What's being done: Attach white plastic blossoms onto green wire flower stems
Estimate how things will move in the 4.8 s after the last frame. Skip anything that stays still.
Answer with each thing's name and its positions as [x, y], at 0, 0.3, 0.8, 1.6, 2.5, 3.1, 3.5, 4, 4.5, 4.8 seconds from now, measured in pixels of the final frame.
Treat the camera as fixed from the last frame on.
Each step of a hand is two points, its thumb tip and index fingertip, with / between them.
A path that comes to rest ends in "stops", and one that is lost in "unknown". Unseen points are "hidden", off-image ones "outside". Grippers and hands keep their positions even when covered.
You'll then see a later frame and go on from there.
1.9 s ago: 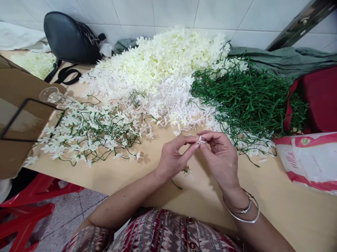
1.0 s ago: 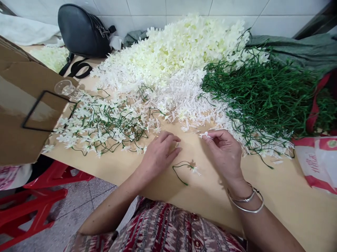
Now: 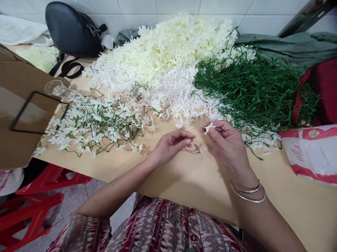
white plastic blossom: [210, 127] [202, 132] [196, 135] [197, 134] [194, 137] hidden hidden hidden hidden hidden
green wire stem with a white blossom: [189, 144] [186, 148] [185, 151] [187, 152] [184, 151] [156, 139] hidden hidden hidden hidden
left hand: [195, 143]/[195, 141] [194, 136]/[192, 135] [196, 139]/[193, 139] [196, 140]/[194, 135] [194, 138]/[192, 141] [155, 123]/[151, 121] [160, 132]/[163, 125] [180, 129]/[181, 129] [192, 136]/[189, 136] [192, 136]/[190, 137]
right hand: [206, 128]/[208, 128] [200, 133]/[199, 133] [194, 136]/[195, 136] [194, 135]/[197, 135] [192, 138]/[195, 138] [202, 130]/[201, 126] [191, 135]/[190, 134] [190, 137]/[187, 137] [191, 135]/[192, 136] [193, 133]/[197, 135]

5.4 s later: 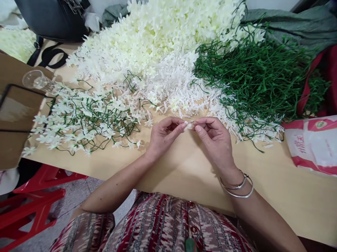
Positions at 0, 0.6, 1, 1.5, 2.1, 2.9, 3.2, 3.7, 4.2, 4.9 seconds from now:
white plastic blossom: [189, 125] [188, 130] [184, 142] [186, 144] [190, 124] [192, 126] stops
white plastic stamen piece: hidden hidden hidden [207, 117] [209, 121] [196, 127] [197, 127] hidden hidden hidden
left hand: [188, 125]/[184, 126] [189, 130]/[186, 131] [181, 126]/[181, 123] [189, 148]/[185, 141] [192, 123]/[185, 125] [191, 127]/[189, 129] stops
right hand: [193, 127]/[195, 123] [206, 119]/[210, 120] [195, 124]/[194, 121] [214, 118]/[208, 115] [204, 122]/[206, 120] [193, 128]/[193, 129] stops

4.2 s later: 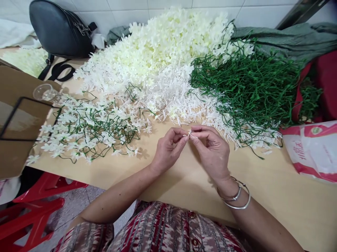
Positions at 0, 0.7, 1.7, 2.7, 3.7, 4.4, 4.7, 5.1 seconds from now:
white plastic blossom: [190, 134] [191, 134] [191, 135] [191, 139] [190, 135] [195, 130] [198, 128] [195, 127]
left hand: [189, 138]/[187, 136] [190, 136]/[188, 135] [191, 139]/[188, 138] [191, 141]/[190, 139] [187, 140]/[187, 138] [180, 132]/[181, 128] [177, 124]/[182, 117] [178, 109]/[180, 110]
right hand: [192, 136]/[191, 137] [191, 136]/[192, 137] [191, 137]/[190, 138] [192, 139]/[193, 142] [194, 136]/[193, 137] [196, 130]/[197, 131] [197, 128]/[198, 130] [195, 128]/[196, 129]

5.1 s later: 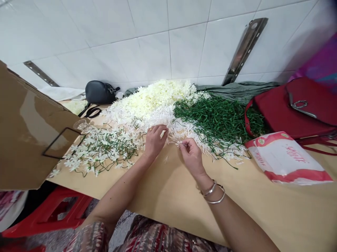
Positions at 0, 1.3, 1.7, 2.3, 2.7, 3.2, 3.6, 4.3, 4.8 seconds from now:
white plastic blossom: [179, 143] [182, 144] [182, 144] [182, 144] [181, 143] [184, 142] [187, 141] [165, 165] [185, 150]
green wire stem: hidden hidden hidden hidden hidden [171, 130] [172, 140] [155, 154] [175, 159]
left hand: [167, 131]/[168, 132] [171, 138]/[173, 135] [167, 135]/[168, 132] [170, 126]/[173, 123] [175, 119]/[177, 122] [171, 129]/[171, 130] [174, 140]/[173, 141] [157, 148]/[157, 149] [179, 158]/[179, 155]
right hand: [180, 144]/[181, 145] [182, 143]/[185, 145] [182, 144]/[185, 145] [182, 142]/[184, 145] [181, 142]/[184, 144] [183, 142]/[186, 144] [185, 141]/[189, 141] [164, 162]/[165, 162] [184, 149]/[187, 148]

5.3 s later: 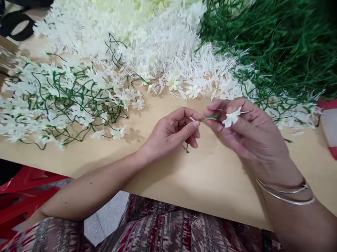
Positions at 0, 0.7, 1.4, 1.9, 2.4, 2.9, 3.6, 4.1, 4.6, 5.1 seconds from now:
white plastic blossom: [232, 117] [216, 126] [207, 127] [204, 128] [202, 125] [205, 124] [199, 125] hidden hidden hidden
green wire stem: [194, 127] [181, 136] [181, 147] [183, 151] [184, 149] [181, 149] [180, 153] [181, 133] stops
white plastic blossom: [193, 91] [193, 91] [193, 91] [193, 91] [193, 91] [193, 91] [193, 91] [193, 91] [193, 91] [189, 100]
left hand: [208, 124]/[202, 122] [203, 122]/[197, 126] [207, 125]/[196, 130] [205, 128]/[197, 134] [204, 124]/[197, 130] [205, 124]/[196, 127] [202, 123]/[194, 130] [183, 123]/[187, 115] [184, 119]/[183, 114] [189, 86]/[190, 90]
right hand: [227, 123]/[229, 117] [214, 127]/[215, 125] [205, 129]/[208, 130] [202, 131]/[206, 131] [201, 127]/[206, 128] [207, 125]/[205, 120] [198, 124]/[201, 127] [221, 108]/[218, 104] [228, 106]/[221, 107] [217, 108]/[211, 105]

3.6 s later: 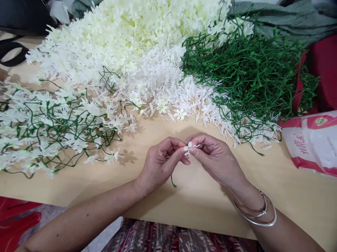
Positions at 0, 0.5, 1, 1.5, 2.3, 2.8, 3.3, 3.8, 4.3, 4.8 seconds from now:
white plastic blossom: [188, 149] hidden hidden hidden [168, 123] [168, 123] [168, 123] [172, 126] [169, 131] [165, 137]
green wire stem: [172, 176] [173, 156] [173, 156] [173, 156] [173, 156] [173, 156] [173, 156] [176, 156] [178, 154] [183, 158]
white plastic blossom: [180, 114] [180, 114] [180, 114] [177, 124] [170, 147] [184, 159] [187, 163] [208, 143] [200, 157] [196, 160]
white plastic stamen piece: hidden hidden hidden hidden [191, 151] [189, 160] [192, 158] hidden hidden hidden
left hand: [190, 149]/[184, 152] [174, 146]/[177, 139] [175, 141]/[174, 137] [178, 112]/[179, 115] [169, 150]/[169, 147] [184, 159]/[184, 154] [186, 166]/[187, 158] [179, 160]/[179, 157] [182, 159]/[183, 154] [185, 161]/[184, 159]
right hand: [187, 148]/[190, 150] [206, 130]/[203, 126] [211, 129]/[206, 130] [203, 129]/[198, 126] [194, 151]/[192, 152] [190, 161]/[195, 163] [187, 161]/[188, 152] [205, 143]/[207, 141] [195, 155]/[196, 155] [189, 159]/[190, 158]

